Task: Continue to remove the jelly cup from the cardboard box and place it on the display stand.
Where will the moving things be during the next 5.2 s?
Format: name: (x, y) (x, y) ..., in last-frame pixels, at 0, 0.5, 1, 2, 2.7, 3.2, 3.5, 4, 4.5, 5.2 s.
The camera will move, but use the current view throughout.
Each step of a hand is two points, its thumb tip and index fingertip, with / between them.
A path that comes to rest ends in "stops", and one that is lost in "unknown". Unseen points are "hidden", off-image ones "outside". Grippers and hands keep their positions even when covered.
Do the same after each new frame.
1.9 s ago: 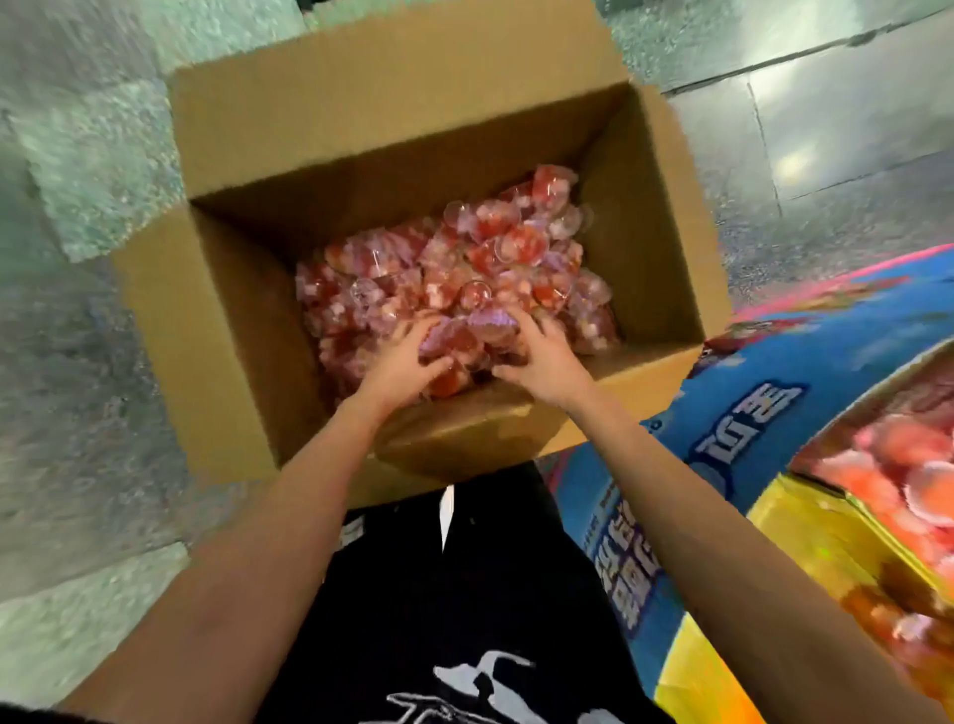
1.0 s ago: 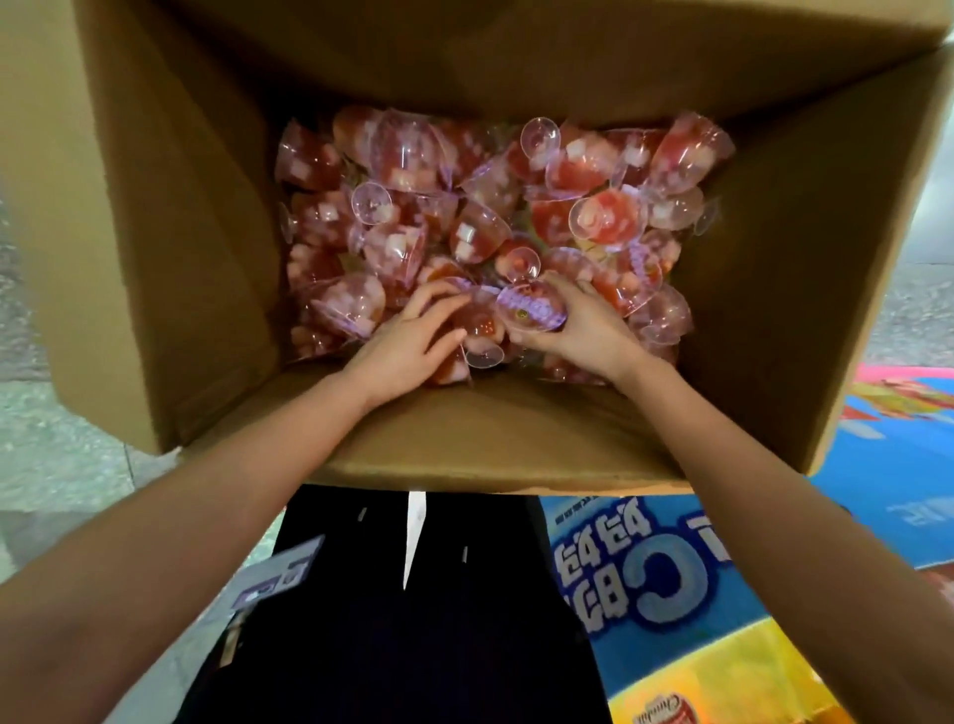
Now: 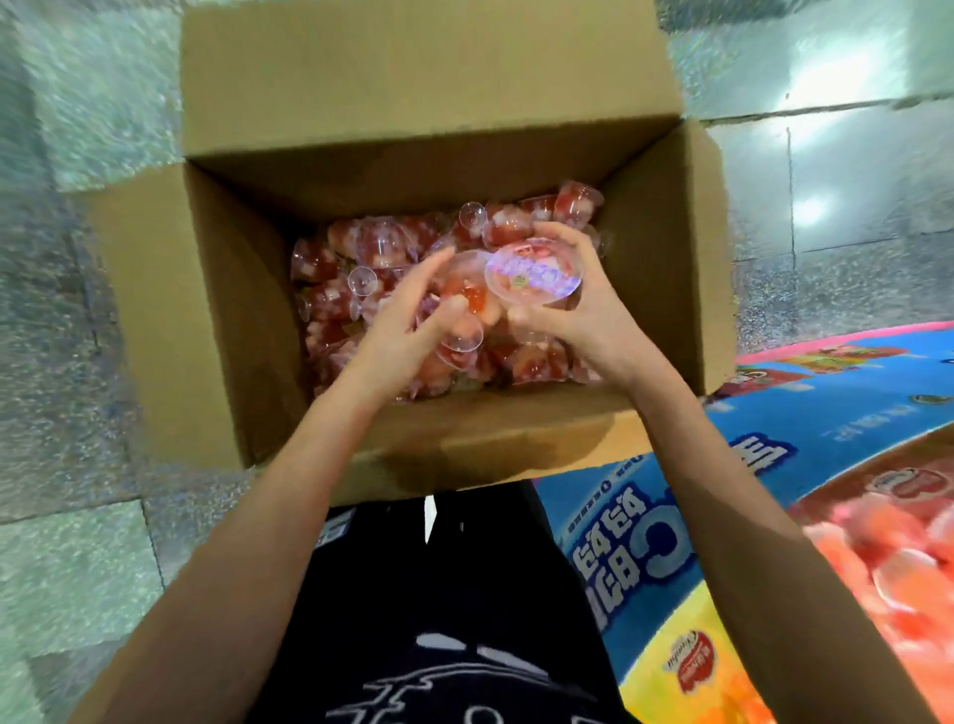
red jelly cup with purple label: (532, 273) (692, 427) outside outside (799, 675) (790, 672) (820, 699) stops
red jelly cup with purple label: (468, 290) (576, 378) outside outside outside outside outside outside outside outside
red jelly cup with purple label: (444, 328) (514, 391) (721, 639) (889, 714) (905, 691) (901, 701) (884, 693) (844, 719) outside (766, 662)
left hand: (462, 296)/(453, 251) (595, 407)/(592, 311) outside/(898, 657) outside outside outside outside outside outside outside/(841, 717)
right hand: (503, 320)/(532, 238) (638, 485)/(709, 379) outside outside (807, 666)/(807, 704) (798, 668)/(794, 709) (833, 714)/outside outside outside outside

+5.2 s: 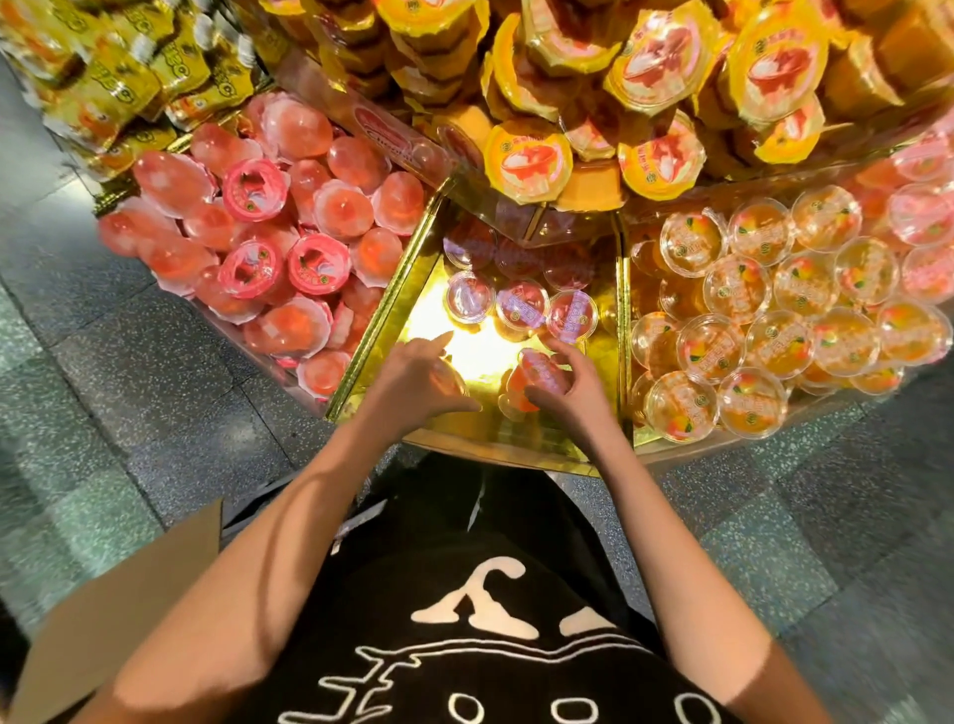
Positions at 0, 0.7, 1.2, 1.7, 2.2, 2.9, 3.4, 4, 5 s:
red jelly cup with purple label: (540, 378) (501, 361) (485, 349) (473, 352) (468, 351) (468, 350) (470, 352) (470, 349) (464, 345)
red jelly cup with purple label: (444, 381) (444, 346) (433, 335) (432, 333) stops
left hand: (478, 409)/(446, 329) (446, 362)/(436, 309) (431, 357)/(433, 305) (432, 348)/(431, 302) (424, 357)/(436, 306) (418, 355)/(426, 314) (422, 348)/(435, 302) (414, 353)/(432, 299) (420, 343)/(430, 296)
right hand: (520, 385)/(542, 342) (483, 387)/(506, 346) (475, 383)/(491, 341) (464, 373)/(479, 337) (460, 370)/(484, 334) (464, 377)/(484, 333) (461, 376)/(490, 327) (463, 381)/(486, 326) (461, 376)/(484, 320)

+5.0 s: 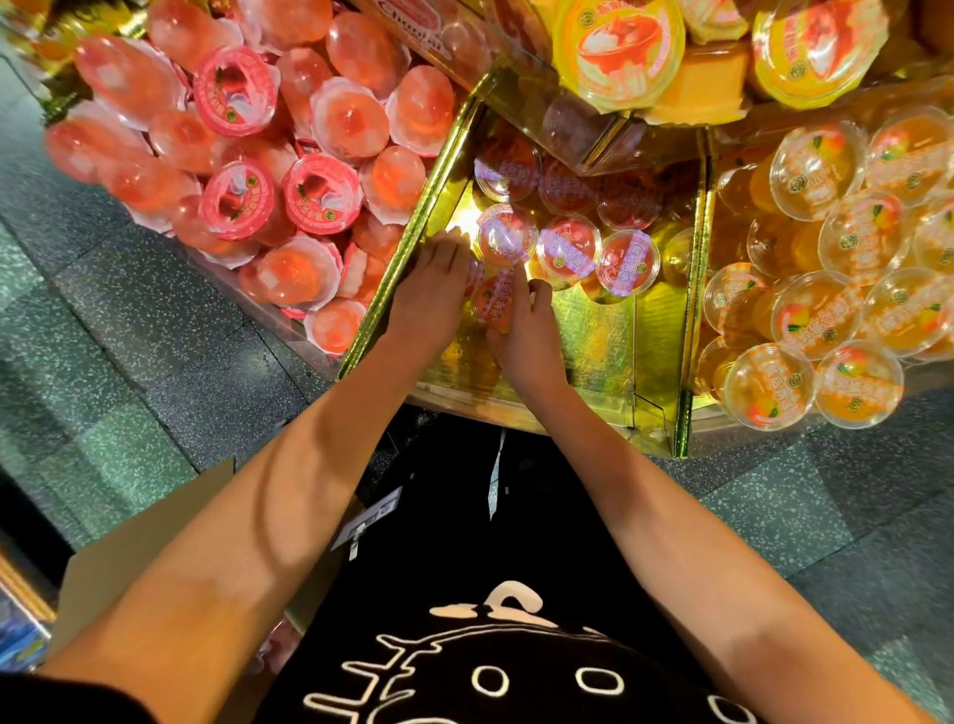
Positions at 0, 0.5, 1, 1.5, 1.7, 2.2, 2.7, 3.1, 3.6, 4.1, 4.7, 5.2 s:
red jelly cup with purple label: hidden hidden hidden hidden hidden hidden hidden (332, 593) (332, 593) (332, 593) (334, 595) (299, 633)
red jelly cup with purple label: hidden hidden hidden hidden hidden hidden (301, 605) (301, 605) (301, 605) (301, 605) (298, 601) (262, 639)
red jelly cup with purple label: hidden hidden hidden hidden hidden hidden (308, 656) (316, 630) (315, 638) (306, 630) (313, 623) (292, 655)
left hand: (446, 293)/(458, 235) (446, 300)/(459, 247) (441, 449)/(397, 399) (393, 720)/(335, 721) outside outside (323, 654)/(302, 654) (323, 630)/(299, 627) (322, 638)/(306, 634) (277, 642)/(286, 635) (284, 626)/(287, 613) (259, 664)/(257, 657)
right hand: (492, 332)/(522, 265) (489, 337)/(523, 279) (532, 410)/(547, 351) (453, 659)/(432, 610) (433, 705)/(410, 671) (323, 717)/(295, 689) (313, 626)/(282, 610) (339, 607)/(281, 616) (320, 608)/(281, 626) (300, 608)/(279, 618) (350, 606)/(283, 614) (288, 664)/(250, 645)

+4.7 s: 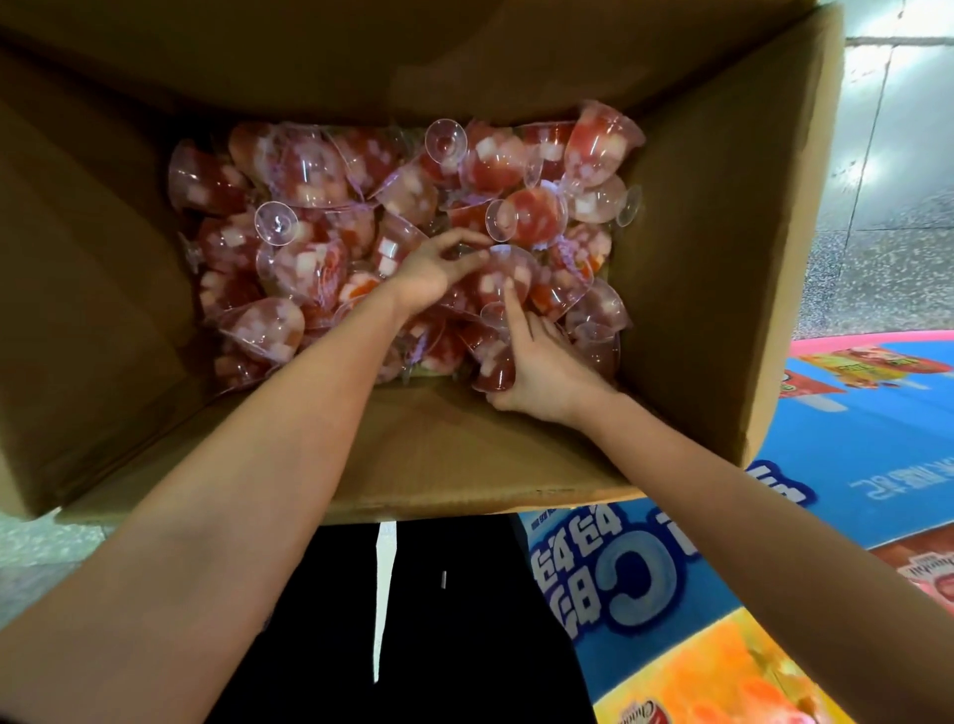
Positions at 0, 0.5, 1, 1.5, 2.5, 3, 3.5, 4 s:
red jelly cup with purple label: (499, 366) (519, 357) (654, 478) hidden outside outside outside outside
red jelly cup with purple label: (502, 284) (519, 260) (709, 205) hidden outside outside outside outside
red jelly cup with purple label: (461, 287) (474, 294) (555, 270) hidden outside outside outside outside
left hand: (488, 257)/(491, 250) (498, 248)/(496, 232) (671, 138)/(674, 44) unknown
right hand: (487, 399)/(513, 277) (507, 348)/(534, 258) (747, 416)/(803, 283) unknown

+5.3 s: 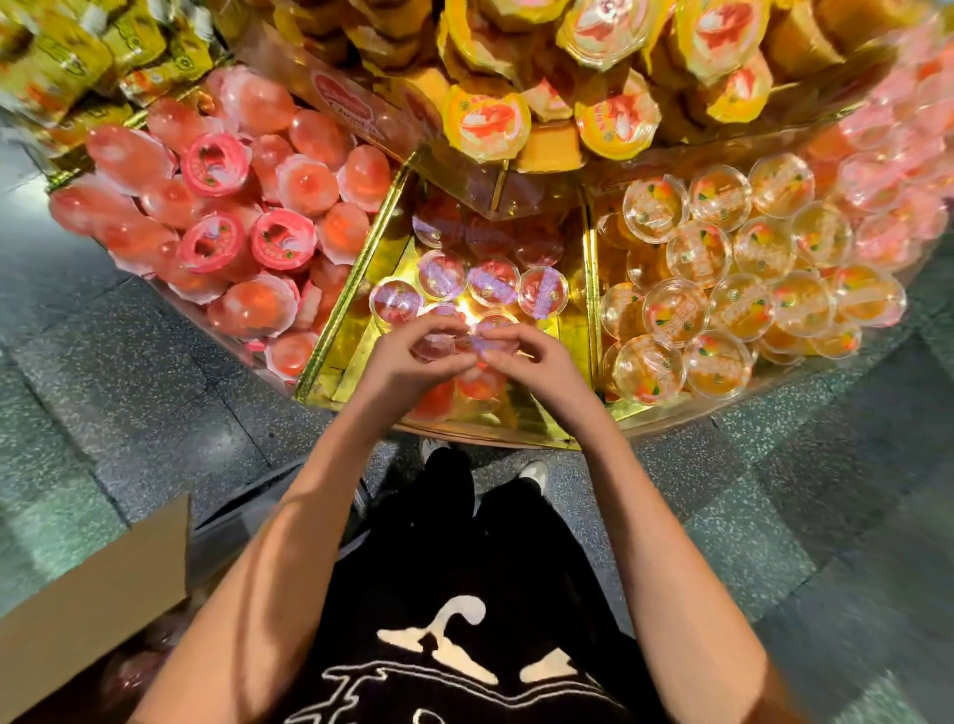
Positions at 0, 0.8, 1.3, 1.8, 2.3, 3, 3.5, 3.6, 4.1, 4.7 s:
red jelly cup with purple label: (481, 366) (541, 370) (540, 352) (539, 350) (541, 345) (551, 344) stops
red jelly cup with purple label: (432, 376) (427, 369) (443, 367) (447, 354) (440, 357) (387, 366) (386, 349) (385, 344) (383, 347) (379, 348)
left hand: (476, 361)/(472, 330) (440, 336)/(415, 346) (453, 346)/(415, 350) (452, 369)/(434, 328) (453, 382)/(444, 320) (419, 387)/(370, 326) (396, 360)/(364, 329) (397, 362)/(365, 326) (397, 365)/(374, 328) (393, 374)/(355, 334)
right hand: (481, 359)/(482, 339) (531, 383)/(554, 350) (533, 372)/(555, 323) (542, 361)/(553, 311) (536, 366)/(551, 312) (495, 361)/(520, 312) (470, 374)/(488, 329) (468, 375)/(484, 333) (467, 367)/(484, 326) (473, 378)/(488, 329)

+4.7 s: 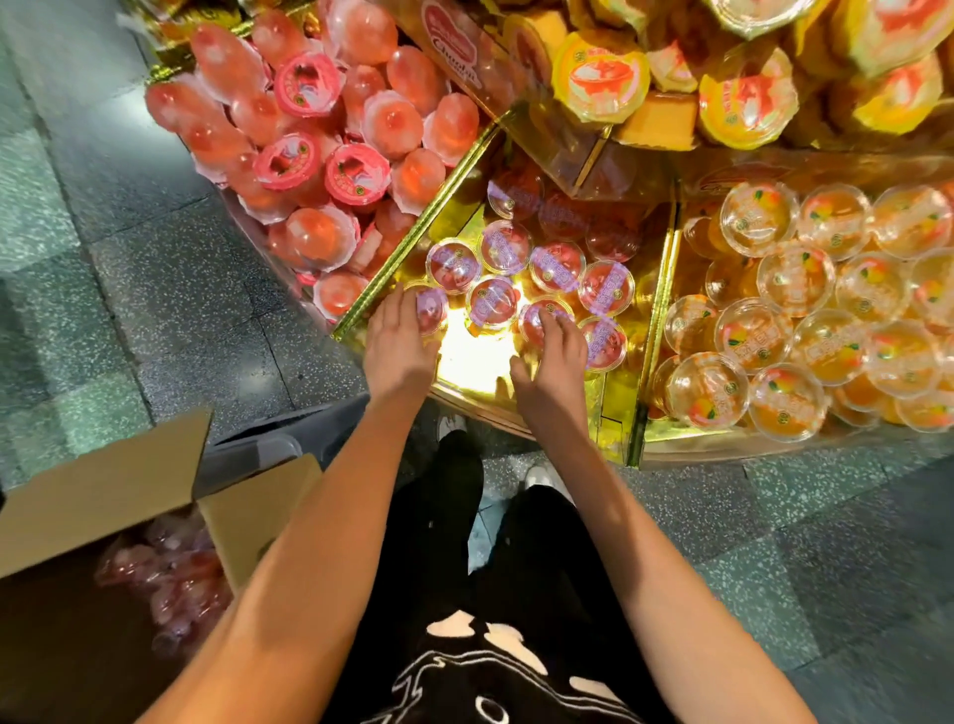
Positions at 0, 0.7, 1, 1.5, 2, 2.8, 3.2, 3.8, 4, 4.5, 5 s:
red jelly cup with purple label: (546, 322) (548, 346) (548, 346) hidden hidden hidden hidden hidden hidden hidden hidden
bunch of red jelly cups: hidden hidden hidden (276, 655) (276, 655) (266, 653) (181, 718) outside outside outside (447, 675)
left hand: (433, 337)/(404, 288) (313, 634)/(251, 618) outside outside (294, 655)/(251, 665) (261, 677)/(257, 675) outside outside outside outside (424, 627)/(323, 507)
right hand: (515, 358)/(541, 311) (387, 588)/(371, 520) (280, 709)/(256, 649) (253, 700)/(227, 657) (313, 625)/(260, 622) (285, 643)/(257, 632) (208, 710)/(174, 695) outside outside outside outside/(475, 658)

